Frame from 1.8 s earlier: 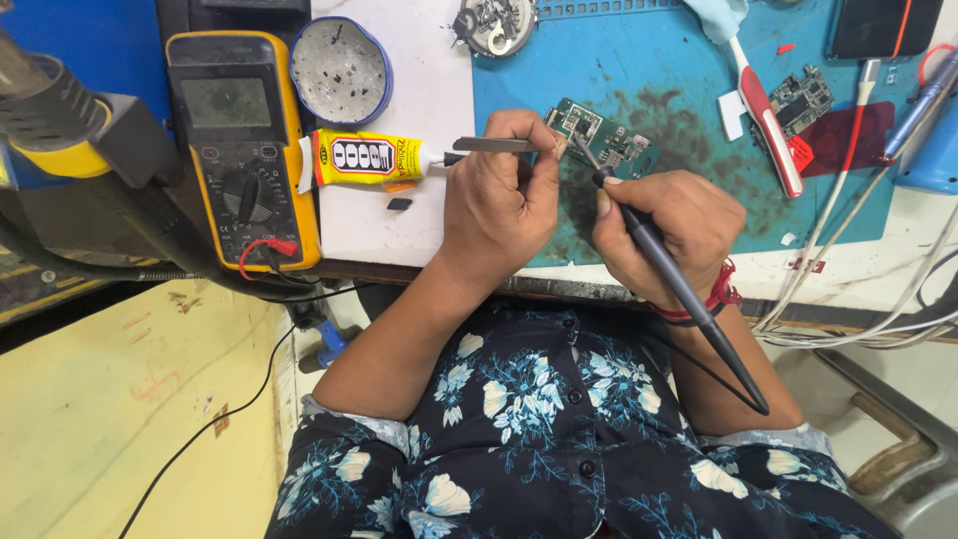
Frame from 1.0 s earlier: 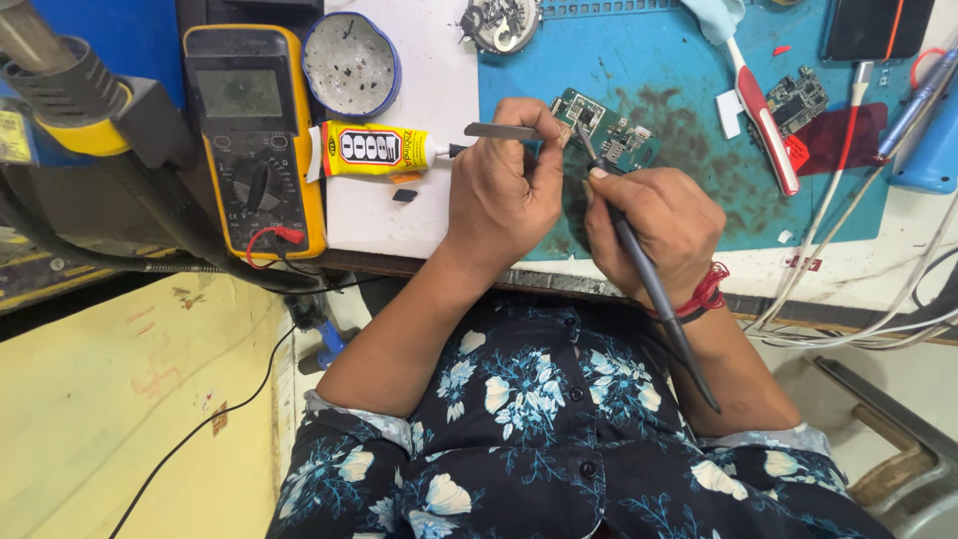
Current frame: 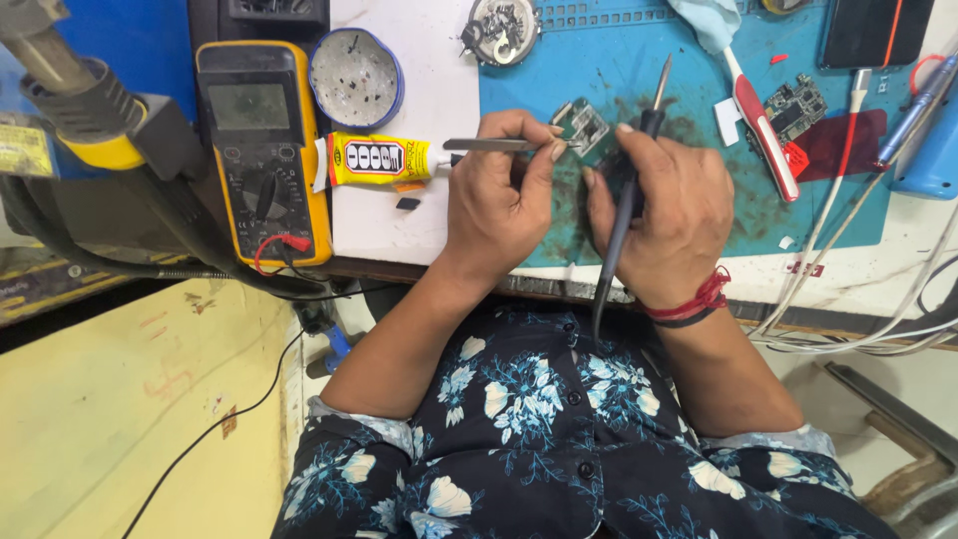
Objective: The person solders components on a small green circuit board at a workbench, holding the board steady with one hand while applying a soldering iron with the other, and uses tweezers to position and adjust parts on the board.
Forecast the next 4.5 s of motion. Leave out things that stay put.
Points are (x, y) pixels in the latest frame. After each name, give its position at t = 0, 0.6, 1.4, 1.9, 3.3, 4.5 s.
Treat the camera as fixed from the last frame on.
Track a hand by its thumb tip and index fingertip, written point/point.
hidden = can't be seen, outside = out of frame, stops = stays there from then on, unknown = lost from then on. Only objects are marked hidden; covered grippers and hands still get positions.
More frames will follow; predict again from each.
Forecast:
dark grey soldering iron: (627, 202) (668, 245) (667, 251) (666, 253) (662, 257) (674, 253)
left hand: (557, 143)/(539, 131) (545, 140)/(534, 129) (551, 139)/(539, 130) (552, 145)/(541, 136) (550, 145)/(539, 133) (562, 164)/(567, 113)
right hand: (593, 172)/(624, 127) (611, 187)/(624, 171) (607, 188)/(621, 181) (607, 192)/(619, 185) (607, 189)/(616, 182) (613, 188)/(625, 183)

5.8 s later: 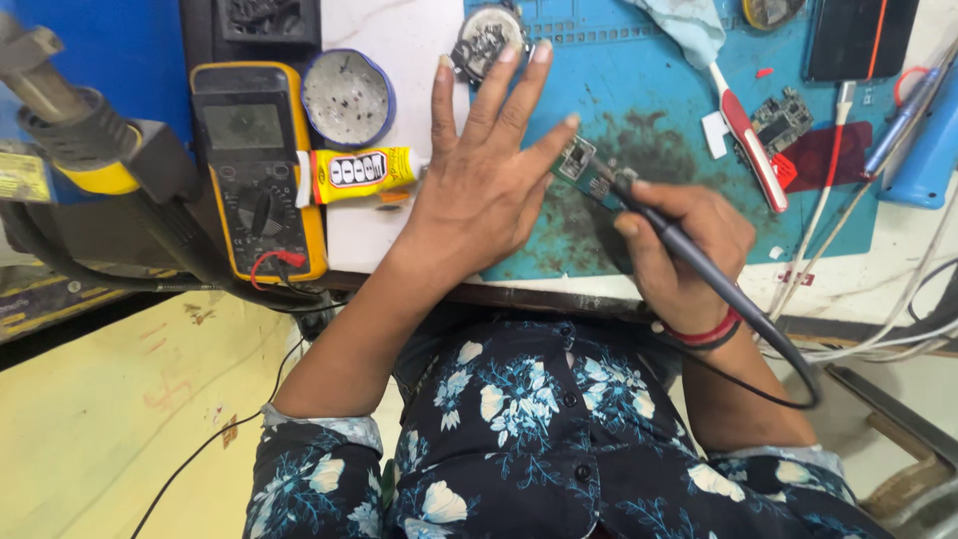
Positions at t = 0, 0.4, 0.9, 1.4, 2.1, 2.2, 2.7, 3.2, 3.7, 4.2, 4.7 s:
dark grey soldering iron: (696, 260) (689, 272) (683, 274) (674, 278) (660, 287) (660, 287) (656, 289) (655, 291) (679, 264) (677, 267) (666, 270)
yellow glue tube: (364, 171) (373, 199) stops
left hand: (546, 175)/(565, 125) (549, 190)/(551, 157) (551, 190)/(553, 155) (554, 189)/(554, 148) (551, 186)/(553, 148) (548, 185)/(553, 147) stops
right hand: (618, 210)/(644, 190) (620, 220)/(635, 213) (615, 219)/(629, 210) (602, 218)/(620, 212) (589, 225)/(603, 217) (587, 226)/(602, 216) (589, 224)/(598, 216) (590, 221)/(596, 214) (618, 208)/(636, 199) (598, 214)/(621, 204) (587, 215)/(607, 205)

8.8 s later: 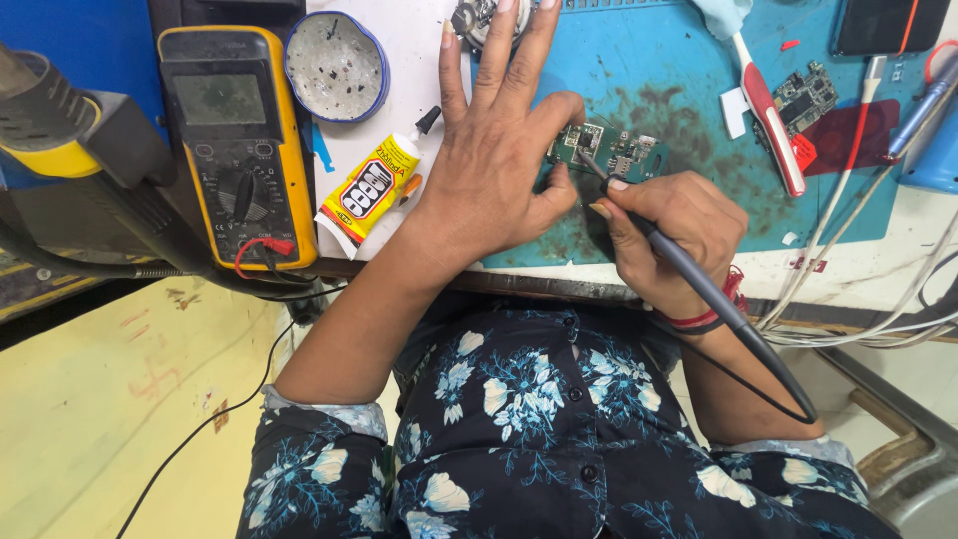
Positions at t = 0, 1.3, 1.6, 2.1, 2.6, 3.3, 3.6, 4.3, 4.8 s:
dark grey soldering iron: (686, 266) (704, 260) (705, 261) (703, 262) (705, 262) (700, 238) (730, 251) (713, 260) (717, 255)
left hand: (559, 170)/(566, 124) (554, 174)/(565, 132) (554, 175)/(565, 134) (553, 176)/(565, 132) (556, 174)/(568, 131) (549, 175)/(563, 138) (552, 173)/(566, 146) (555, 172)/(566, 134) (556, 173)/(565, 135)
right hand: (593, 203)/(618, 192) (619, 200)/(639, 195) (619, 201)/(640, 196) (617, 199)/(637, 195) (616, 198)/(637, 194) (652, 185)/(682, 173) (638, 197)/(655, 181) (620, 198)/(637, 189) (623, 195)/(639, 192)

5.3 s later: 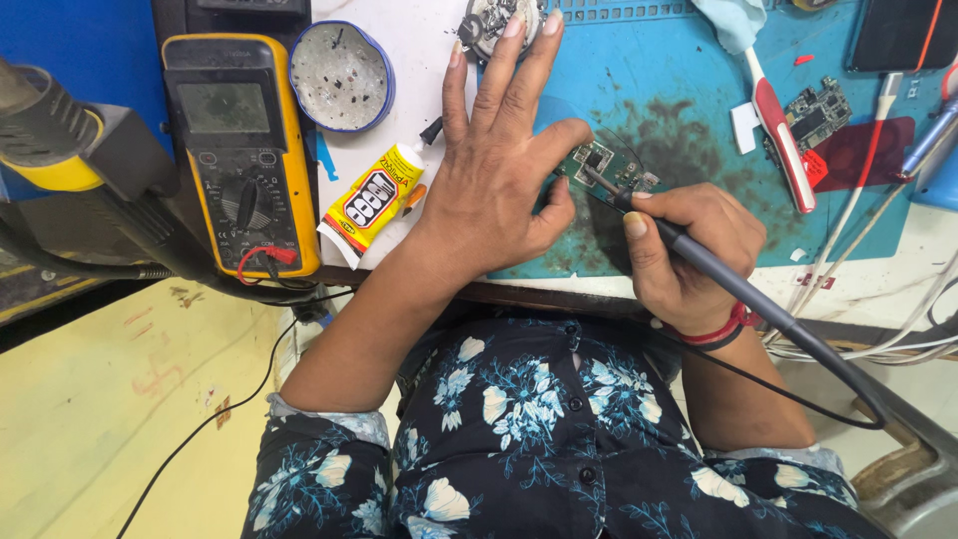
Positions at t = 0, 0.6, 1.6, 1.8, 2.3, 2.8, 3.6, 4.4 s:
dark grey soldering iron: (724, 275) (731, 273) (648, 228) (650, 227) (650, 227) (652, 228) (739, 264) (723, 270)
metal tweezers: hidden hidden (523, 122) (524, 130) (261, 120) (299, 105) (498, 173) (514, 173)
left hand: (564, 182)/(574, 145) (560, 182)/(572, 145) (518, 155)/(502, 134) (508, 160)/(497, 151) (309, 96)/(285, 75) (338, 87)/(331, 77) (542, 169)/(534, 154) (552, 173)/(546, 162)
right hand: (631, 208)/(646, 203) (639, 205)/(653, 202) (597, 204)/(643, 151) (594, 203)/(644, 149) (600, 200)/(644, 153) (601, 201)/(644, 154) (654, 207)/(665, 187) (640, 209)/(647, 202)

